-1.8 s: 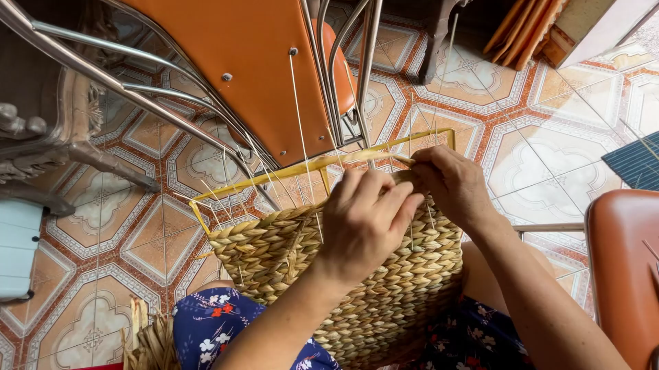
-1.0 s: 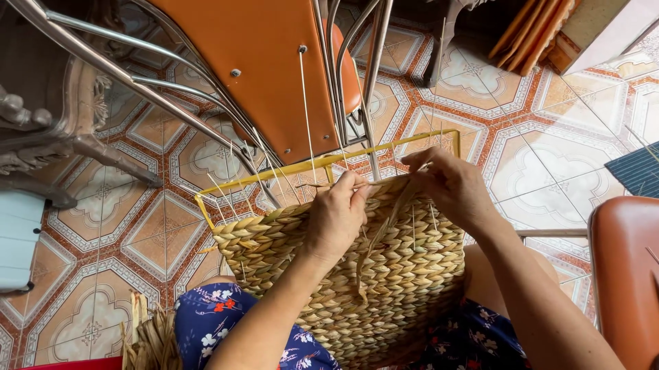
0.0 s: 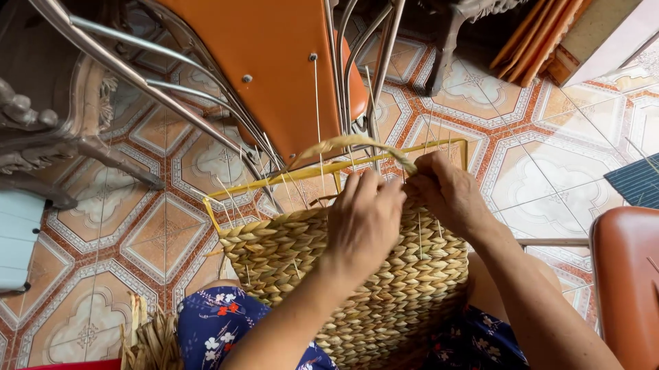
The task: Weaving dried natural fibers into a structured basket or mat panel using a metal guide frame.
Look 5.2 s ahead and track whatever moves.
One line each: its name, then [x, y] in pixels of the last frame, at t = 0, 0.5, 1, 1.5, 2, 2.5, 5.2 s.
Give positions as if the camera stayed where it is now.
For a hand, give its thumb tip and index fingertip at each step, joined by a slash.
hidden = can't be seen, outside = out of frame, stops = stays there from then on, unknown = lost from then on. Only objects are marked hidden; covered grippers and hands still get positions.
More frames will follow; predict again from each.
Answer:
short dried fiber strand: [355, 142] [335, 213] [300, 190] [349, 173] [369, 183] [363, 191] hidden
left hand: [403, 199]/[398, 181] [385, 187]/[378, 171] [381, 201]/[379, 185] [395, 209]/[381, 196] [391, 199]/[387, 180] [379, 198]/[371, 194] [156, 330]/[161, 324]
right hand: [415, 177]/[421, 170] [407, 179]/[403, 176] [411, 175]/[413, 162] [394, 184]/[395, 174] [390, 183]/[388, 175] [394, 178]/[390, 170] unknown

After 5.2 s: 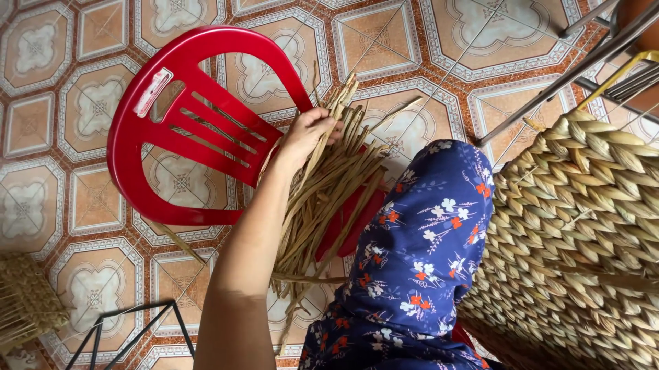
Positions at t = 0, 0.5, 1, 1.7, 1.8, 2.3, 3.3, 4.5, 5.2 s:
woven fiber panel on yellow metal frame: hidden outside outside outside outside outside outside [656, 297] outside
pair of long dried fiber strands: [321, 144] outside outside outside outside [647, 244] [610, 240] outside outside
left hand: [333, 118]/[338, 117] [645, 235]/[658, 224] outside outside outside outside outside outside outside

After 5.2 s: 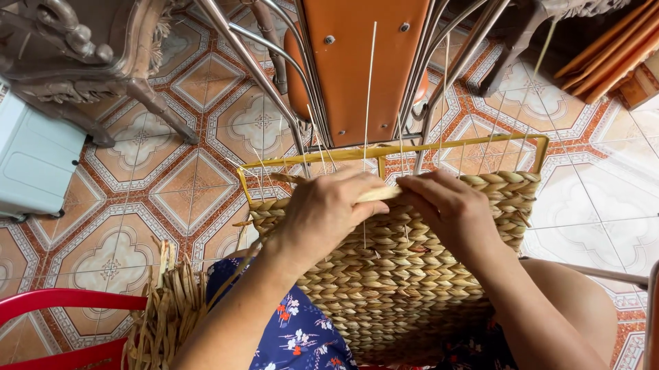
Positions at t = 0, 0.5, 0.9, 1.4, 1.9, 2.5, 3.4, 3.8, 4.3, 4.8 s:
pair of long dried fiber strands: [366, 195] [346, 140] [343, 173] [334, 187] [329, 208] [325, 205] [358, 242] [358, 235] [356, 228] [346, 232]
left hand: [385, 205]/[380, 185] [393, 171]/[394, 149] [404, 173]/[401, 164] [373, 199]/[359, 168] [317, 210]/[312, 212] [378, 201]/[375, 199] [375, 182]/[376, 168] [379, 173]/[382, 172] [368, 192]/[361, 204] [245, 220]/[244, 211]
right hand: [408, 195]/[406, 177] [419, 179]/[423, 177] [422, 176]/[419, 169] [407, 183]/[404, 174] [408, 174]/[417, 172] [405, 202]/[401, 182] [400, 191]/[391, 168] [399, 192]/[392, 179] [414, 191]/[410, 169] [433, 183]/[427, 165]

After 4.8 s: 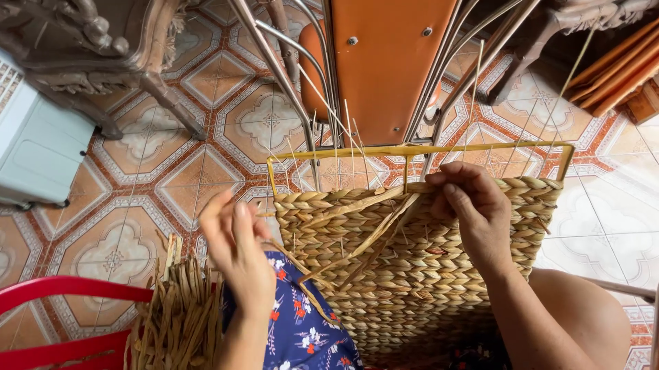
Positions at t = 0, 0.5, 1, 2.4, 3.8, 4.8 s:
pair of long dried fiber strands: [360, 231] [366, 213] [362, 205] [335, 185] [292, 226] [312, 214]
left hand: [265, 214]/[264, 205] [359, 223]/[371, 196] [379, 239]/[363, 221] [370, 173]/[383, 169] [363, 202]/[353, 181] [372, 198]/[376, 186]
right hand: [450, 187]/[445, 169] [423, 211]/[414, 190] [397, 191]/[397, 179] [407, 176]/[408, 172] [391, 196]/[382, 181] [411, 198]/[406, 187]

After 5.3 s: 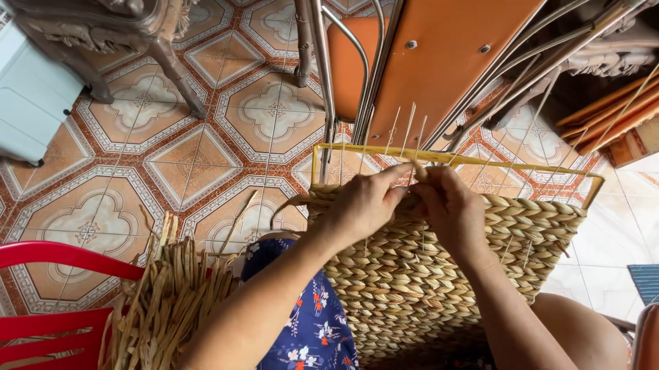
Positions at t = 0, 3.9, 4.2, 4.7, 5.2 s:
woven fiber panel on yellow metal frame: [435, 265] [426, 240] [435, 262] [432, 271] [434, 271]
pair of long dried fiber strands: [355, 195] [275, 227] hidden hidden hidden
long dried fiber strand: hidden hidden [209, 241] [274, 230] [272, 219]
left hand: [399, 191]/[400, 179] outside [340, 220]/[344, 210] [388, 206]/[384, 197] [389, 197]/[383, 199]
right hand: [419, 186]/[421, 180] [474, 260]/[466, 253] [434, 216]/[433, 197] [414, 219]/[417, 220] [406, 207]/[407, 204]

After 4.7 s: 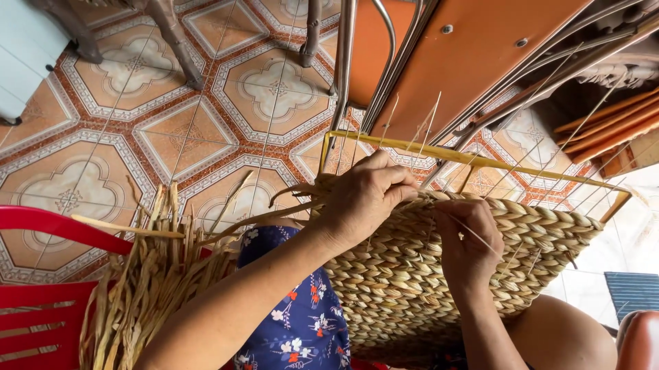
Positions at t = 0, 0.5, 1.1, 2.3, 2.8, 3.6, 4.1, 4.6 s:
long dried fiber strand: [293, 209] [292, 197] [285, 210] [318, 207] [352, 192] [273, 174] [358, 218] [349, 244]
left hand: [416, 194]/[412, 184] [415, 185]/[409, 186] [384, 196]/[391, 178] [405, 196]/[415, 168] [357, 194]/[353, 181] [387, 217]/[375, 207] [383, 195]/[382, 191] [351, 211]/[371, 194]
right hand: [437, 209]/[442, 210] [433, 196]/[434, 193] [425, 202]/[425, 182] [412, 180]/[409, 169] [410, 182]/[412, 177] [385, 195]/[389, 184] [402, 191]/[399, 183] [391, 184]/[389, 181]

